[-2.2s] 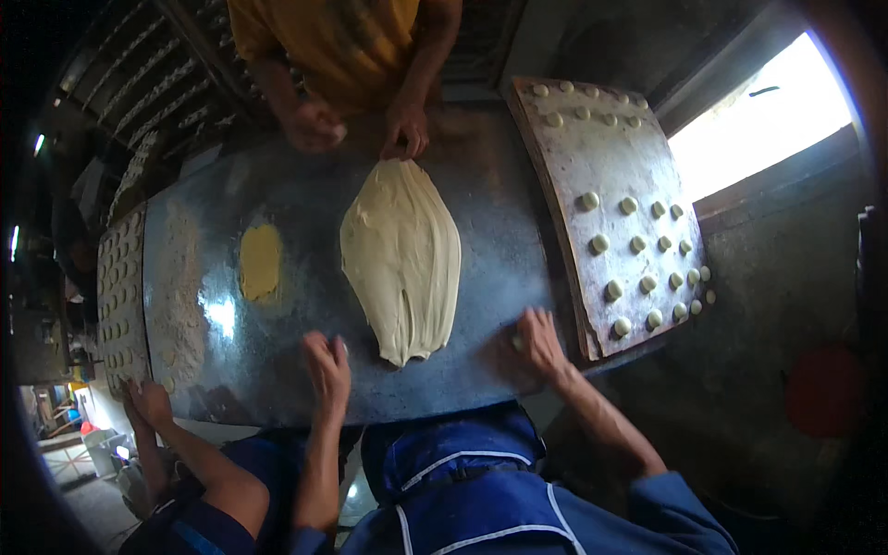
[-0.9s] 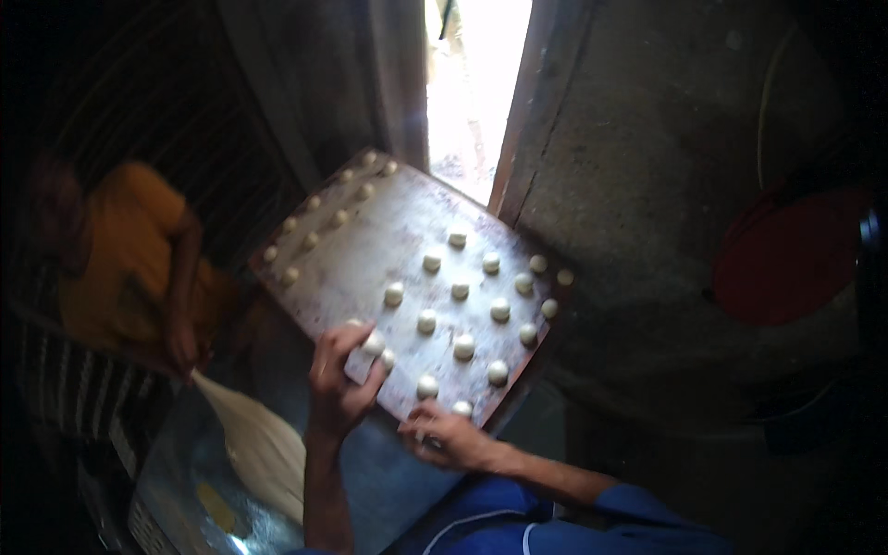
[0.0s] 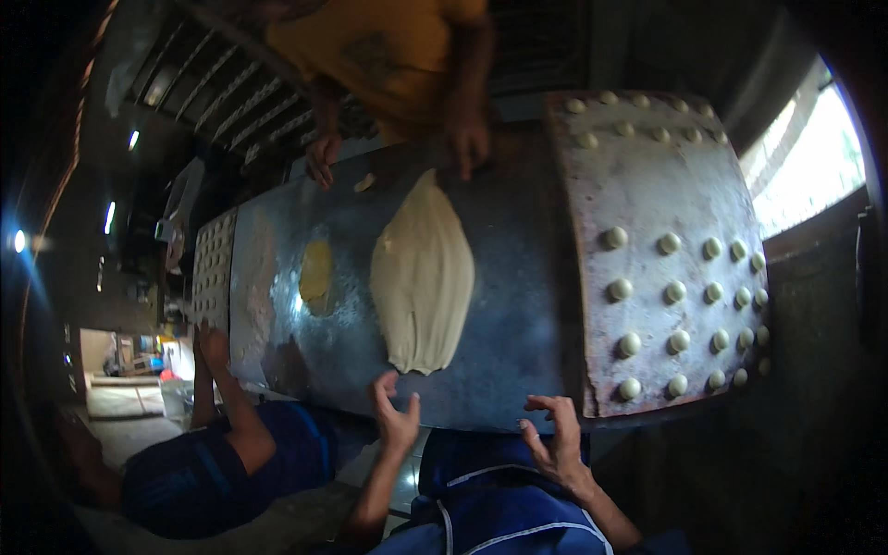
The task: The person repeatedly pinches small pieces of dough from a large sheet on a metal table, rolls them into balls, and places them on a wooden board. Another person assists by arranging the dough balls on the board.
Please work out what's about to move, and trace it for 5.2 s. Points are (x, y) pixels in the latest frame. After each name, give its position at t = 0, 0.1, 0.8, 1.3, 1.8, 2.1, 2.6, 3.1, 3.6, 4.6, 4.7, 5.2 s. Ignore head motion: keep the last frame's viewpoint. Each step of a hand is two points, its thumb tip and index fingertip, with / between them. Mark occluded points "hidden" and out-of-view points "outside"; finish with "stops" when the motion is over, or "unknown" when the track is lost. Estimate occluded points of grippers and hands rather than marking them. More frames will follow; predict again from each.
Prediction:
small dough ball: hidden hidden hidden hidden (379, 386) (391, 381) (378, 380) (364, 378) (650, 180) stops
small dough ball: hidden hidden (419, 464) hidden hidden hidden hidden hidden (695, 158) (687, 181) stops
left hand: (414, 396)/(395, 375) (401, 377)/(388, 354) (439, 372)/(437, 384) (389, 431)/(392, 438) (385, 374)/(375, 372) (398, 376)/(388, 372) (369, 336)/(361, 334) (369, 383)/(368, 372) (652, 192)/(649, 143) (409, 399)/(403, 383) (398, 405)/(402, 395) (418, 386)/(423, 386)
right hand: (524, 424)/(533, 399) (488, 426)/(490, 408) (410, 461)/(412, 453) (412, 411)/(411, 404) (486, 405)/(502, 394) (480, 404)/(490, 397) (491, 356)/(503, 353) (507, 394)/(514, 389) (681, 179)/(735, 153) (420, 363)/(411, 378) (419, 373)/(425, 378) (347, 409)/(342, 387)

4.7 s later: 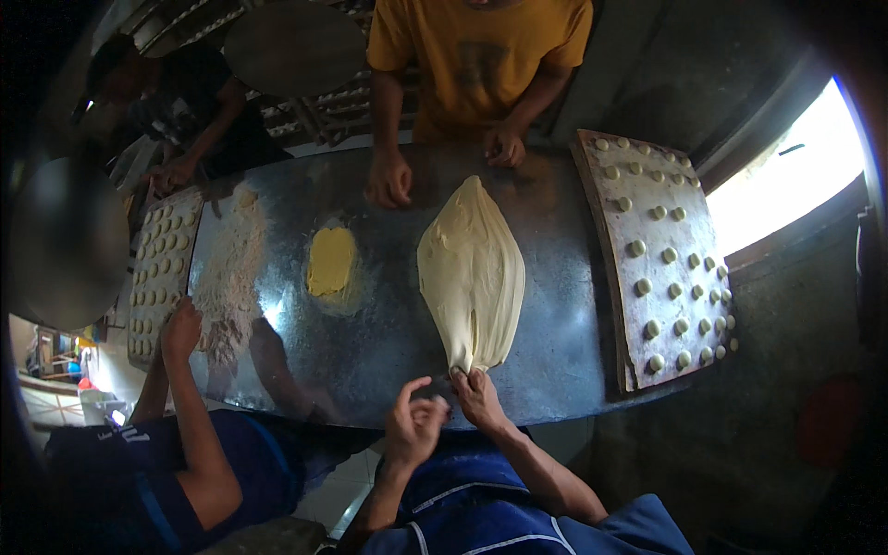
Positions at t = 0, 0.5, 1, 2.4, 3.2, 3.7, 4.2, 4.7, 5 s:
small dough ball: hidden (421, 398) hidden hidden (582, 363) (660, 282) (708, 216) stops
small dough ball: hidden hidden (359, 371) hidden (374, 378) (377, 379) (377, 379) (476, 397) (539, 404)
left hand: (443, 402)/(440, 392) (449, 385)/(450, 385) (368, 368)/(351, 355) (366, 347)/(360, 343) (389, 368)/(361, 356) (384, 387)/(360, 378) (352, 404)/(345, 389) (363, 397)/(354, 386) (428, 372)/(419, 339)
right hand: (453, 369)/(451, 377) (412, 406)/(398, 382) (534, 371)/(562, 344) (529, 351)/(531, 349) (583, 357)/(581, 349) (712, 220)/(747, 216) (421, 399)/(412, 365) (386, 401)/(383, 393) (532, 416)/(535, 393)

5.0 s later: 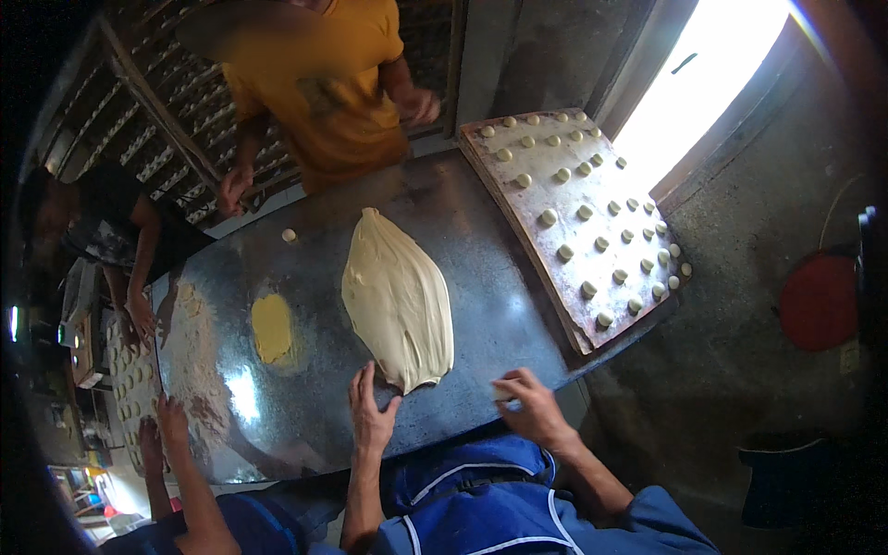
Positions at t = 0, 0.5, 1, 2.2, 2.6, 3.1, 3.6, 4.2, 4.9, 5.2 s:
small dough ball: (502, 393) (579, 364) (628, 330) (603, 321) stops
small dough ball: hidden hidden hidden hidden hidden hidden (350, 392) (363, 401) (487, 363) (549, 338)
left hand: (393, 395)/(374, 367) (391, 381)/(388, 369) (392, 396)/(379, 368) (387, 411)/(416, 416) (408, 383)/(422, 391) (387, 438)/(384, 438) (349, 386)/(339, 386) (363, 398)/(353, 397) (361, 402)/(347, 402) (365, 426)/(372, 417)
right hand: (500, 405)/(494, 384) (574, 375)/(580, 356) (622, 336)/(633, 316) (416, 399)/(425, 402) (434, 474)/(427, 463) (494, 390)/(483, 366) (494, 350)/(505, 339) (496, 371)/(504, 359) (491, 362)/(498, 356) (511, 372)/(512, 363)

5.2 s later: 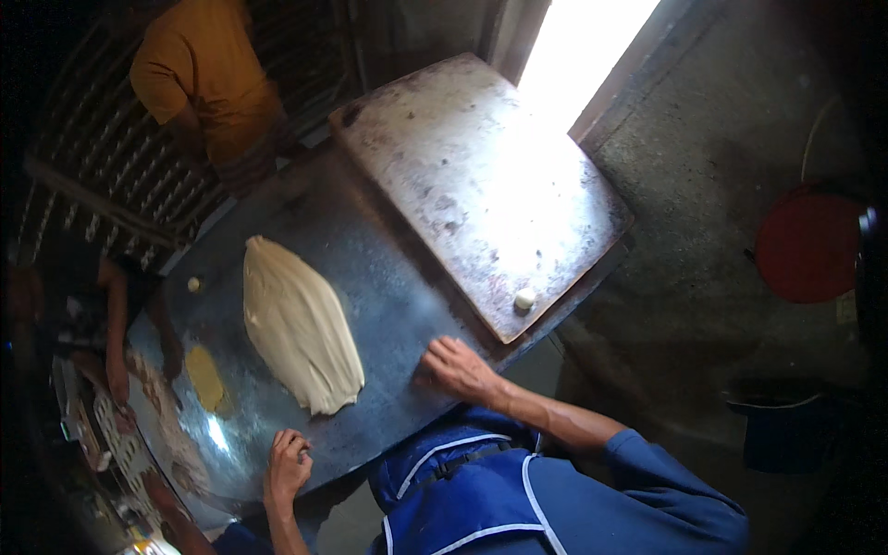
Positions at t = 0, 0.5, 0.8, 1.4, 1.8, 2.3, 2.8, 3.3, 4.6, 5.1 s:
small dough ball: (463, 332) (554, 269) (548, 273) stops
small dough ball: hidden (595, 236) (575, 246) stops
small dough ball: hidden hidden hidden hidden hidden hidden (280, 417) hidden (595, 211) (595, 225)
small dough ball: hidden hidden hidden hidden (372, 448) hidden hidden hidden (645, 190) (614, 208)
left hand: (307, 453)/(310, 444) (548, 291)/(549, 240) (425, 394)/(401, 377) (372, 437)/(386, 438) (371, 411)/(381, 404) (329, 464)/(329, 462) (279, 415)/(271, 419) (297, 414)/(291, 418) (591, 225)/(589, 189) (410, 385)/(383, 376)
right hand: (435, 371)/(433, 361) (580, 247)/(624, 221) (550, 322)/(570, 302) (370, 406)/(384, 413) (366, 461)/(360, 457) (410, 390)/(400, 378) (421, 353)/(425, 335) (404, 366)/(411, 360) (633, 199)/(670, 182) (545, 325)/(565, 291)

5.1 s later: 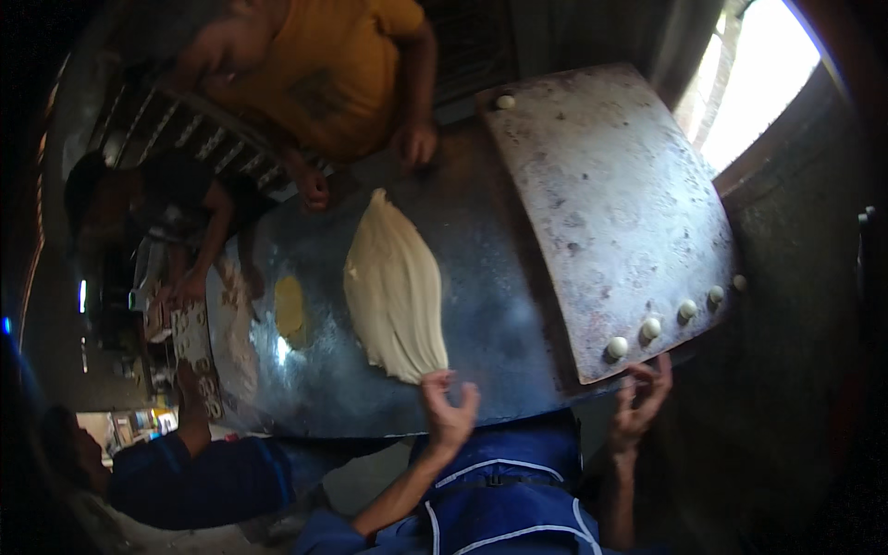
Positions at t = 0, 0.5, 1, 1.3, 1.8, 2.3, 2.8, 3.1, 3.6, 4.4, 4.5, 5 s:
small dough ball: hidden hidden hidden (399, 447) (380, 394) (382, 395) (384, 395) (385, 395) (444, 357) (579, 254) stops
small dough ball: hidden hidden (408, 394) hidden hidden hidden hidden hidden hidden (600, 301) stops
left hand: (482, 387)/(460, 371) (429, 423)/(428, 410) (436, 393)/(443, 395) (405, 456)/(405, 453) (389, 388)/(374, 385) (373, 362)/(363, 363) (384, 386)/(376, 386) (381, 385)/(372, 383) (368, 404)/(375, 394) (437, 420)/(438, 409) (424, 408)/(436, 409) (442, 395)/(473, 408)
right hand: (627, 380)/(660, 354) (434, 388)/(432, 397) (382, 422)/(386, 422) (419, 409)/(421, 408) (493, 389)/(501, 374) (493, 354)/(500, 346) (495, 383)/(503, 373) (488, 378)/(493, 369) (513, 378)/(515, 370) (461, 381)/(449, 348) (441, 386)/(432, 358) (448, 398)/(454, 413)

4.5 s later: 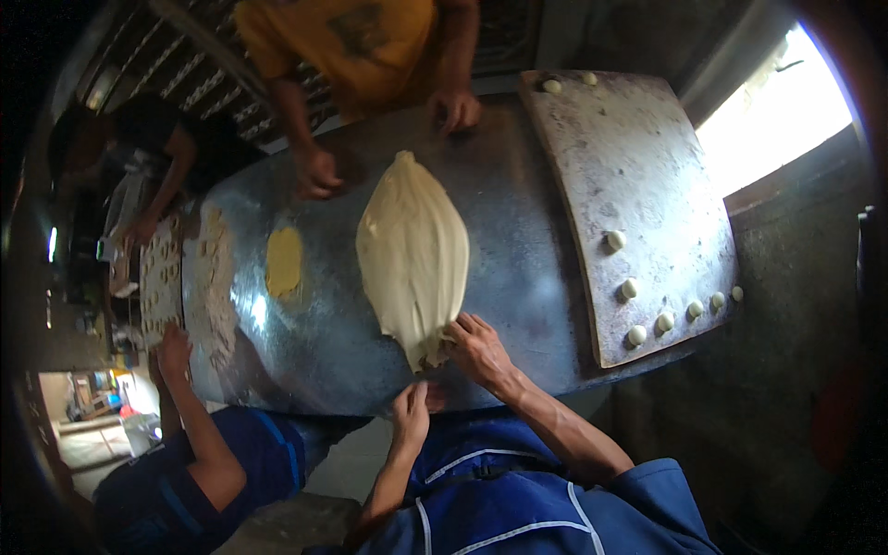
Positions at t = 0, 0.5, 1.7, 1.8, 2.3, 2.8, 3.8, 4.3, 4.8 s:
small dough ball: hidden hidden hidden (368, 365) hidden hidden (545, 271) (654, 236) (654, 236)
small dough ball: hidden hidden hidden hidden hidden hidden (546, 362) (656, 278) (656, 278)
left hand: (426, 381)/(438, 383) (450, 368)/(479, 384) (375, 339)/(362, 340) (376, 357)/(363, 356) (364, 325)/(353, 326) (375, 355)/(367, 353) (533, 292)/(556, 273) (568, 316)/(568, 280) (435, 360)/(424, 346)
right hand: (448, 358)/(443, 327) (458, 372)/(460, 388) (478, 340)/(491, 328) (499, 363)/(510, 352) (506, 327)/(519, 316) (503, 353)/(510, 345) (542, 360)/(546, 343) (645, 323)/(703, 309) (451, 359)/(446, 371)

